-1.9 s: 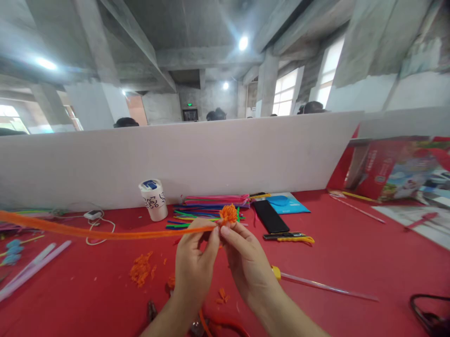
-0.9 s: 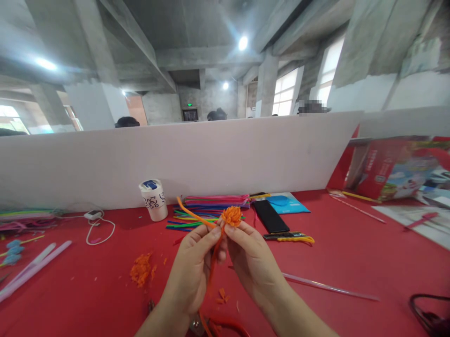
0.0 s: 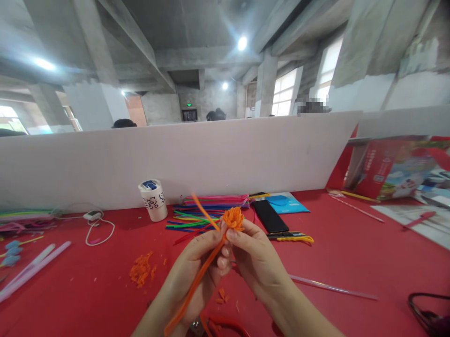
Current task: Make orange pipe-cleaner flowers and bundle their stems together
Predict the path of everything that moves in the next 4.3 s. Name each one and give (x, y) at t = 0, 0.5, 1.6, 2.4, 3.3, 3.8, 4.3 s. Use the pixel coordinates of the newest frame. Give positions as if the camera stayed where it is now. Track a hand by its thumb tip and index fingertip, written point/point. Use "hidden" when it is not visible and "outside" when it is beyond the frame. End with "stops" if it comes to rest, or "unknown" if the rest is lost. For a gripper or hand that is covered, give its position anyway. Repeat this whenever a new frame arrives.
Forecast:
orange pipe-cleaner flower with stems: (231, 221) (229, 219) (236, 221) (232, 219) (231, 222) (232, 222) (223, 214)
left hand: (224, 233)/(227, 241) (221, 236)/(225, 236) (222, 237)/(227, 234) (223, 230)/(226, 240) (218, 240)/(230, 240) (222, 233)/(226, 244) (215, 225)/(217, 241)
right hand: (226, 230)/(225, 234) (223, 225)/(223, 223) (225, 226)/(224, 223) (227, 226)/(227, 230) (224, 228)/(224, 224) (225, 231)/(223, 233) (223, 225)/(225, 229)

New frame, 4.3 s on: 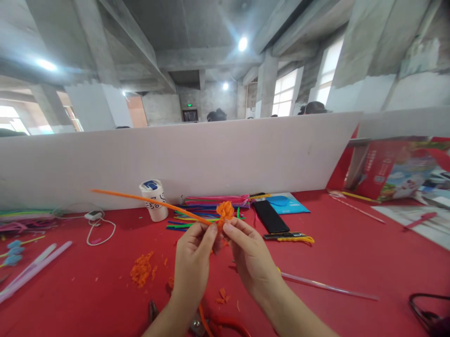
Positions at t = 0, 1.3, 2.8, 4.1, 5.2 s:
orange pipe-cleaner flower with stems: (224, 214) (231, 220) (231, 220) (232, 219) (223, 248)
left hand: (217, 225)/(219, 241) (219, 232)/(223, 237) (218, 230)/(221, 238) (220, 228)/(222, 239) (221, 236)/(224, 233)
right hand: (224, 225)/(226, 229) (223, 226)/(223, 226) (224, 226)/(225, 231) (224, 225)/(225, 235) (221, 248)/(215, 245)

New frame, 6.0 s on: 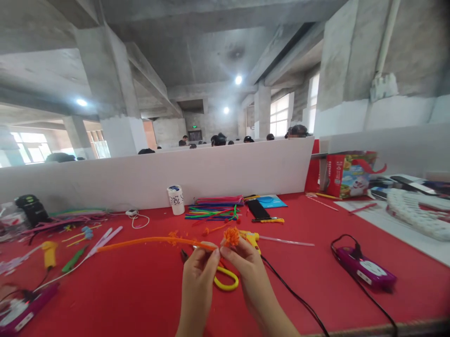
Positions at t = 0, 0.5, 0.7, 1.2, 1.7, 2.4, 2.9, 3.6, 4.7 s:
orange pipe-cleaner flower with stems: (230, 239) (230, 258) (227, 277) (228, 268) (236, 281) (228, 296) (214, 276) (234, 298) (229, 296)
left hand: (218, 249)/(221, 252) (215, 280)/(217, 273) (210, 301)/(220, 311) (212, 299)/(221, 309) (217, 310)/(232, 310) (209, 317)/(214, 336) (207, 304)/(213, 325) (221, 336)/outside (212, 318)/outside
right hand: (222, 247)/(223, 246) (223, 275)/(223, 274) (219, 306)/(218, 308) (219, 295)/(221, 298) (221, 297)/(224, 291) (220, 331)/(219, 330) (216, 315)/(219, 310) (230, 336)/(223, 333) (217, 334)/outside

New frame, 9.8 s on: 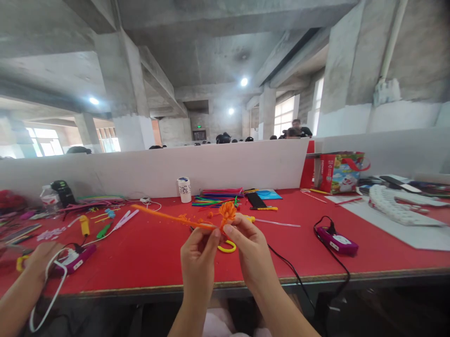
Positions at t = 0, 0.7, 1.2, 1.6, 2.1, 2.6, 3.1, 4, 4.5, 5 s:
orange pipe-cleaner flower with stems: (227, 214) (234, 219) (234, 218) (233, 218) (236, 223) (233, 217) (235, 219) (240, 220) (238, 220) (233, 217)
left hand: (219, 231)/(221, 238) (222, 235)/(227, 238) (223, 234)/(225, 246) (220, 239)/(228, 238) (223, 234)/(225, 252) (219, 230)/(222, 245) (219, 235)/(225, 237) (222, 235)/(226, 238) (226, 236)/(230, 250) (218, 236)/(223, 237)
right hand: (225, 226)/(228, 229) (226, 227)/(226, 238) (226, 230)/(227, 238) (222, 227)/(224, 228) (227, 236)/(226, 244) (226, 229)/(228, 231) (227, 229)/(228, 239) (227, 229)/(227, 231) (230, 233)/(228, 242) (222, 229)/(224, 228)

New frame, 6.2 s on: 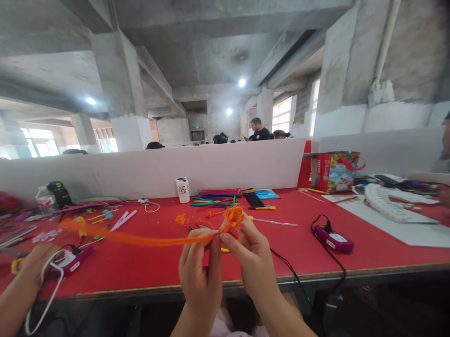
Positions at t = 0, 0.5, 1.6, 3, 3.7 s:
orange pipe-cleaner flower with stems: (232, 220) (235, 223) (234, 215) (233, 216) (223, 208)
left hand: (216, 241)/(221, 238) (220, 235)/(223, 247) (219, 231)/(223, 239) (220, 233)/(222, 238) (218, 229)/(221, 240)
right hand: (221, 233)/(221, 232) (227, 238)/(224, 244) (222, 227)/(225, 232) (227, 230)/(225, 239) (222, 229)/(224, 232)

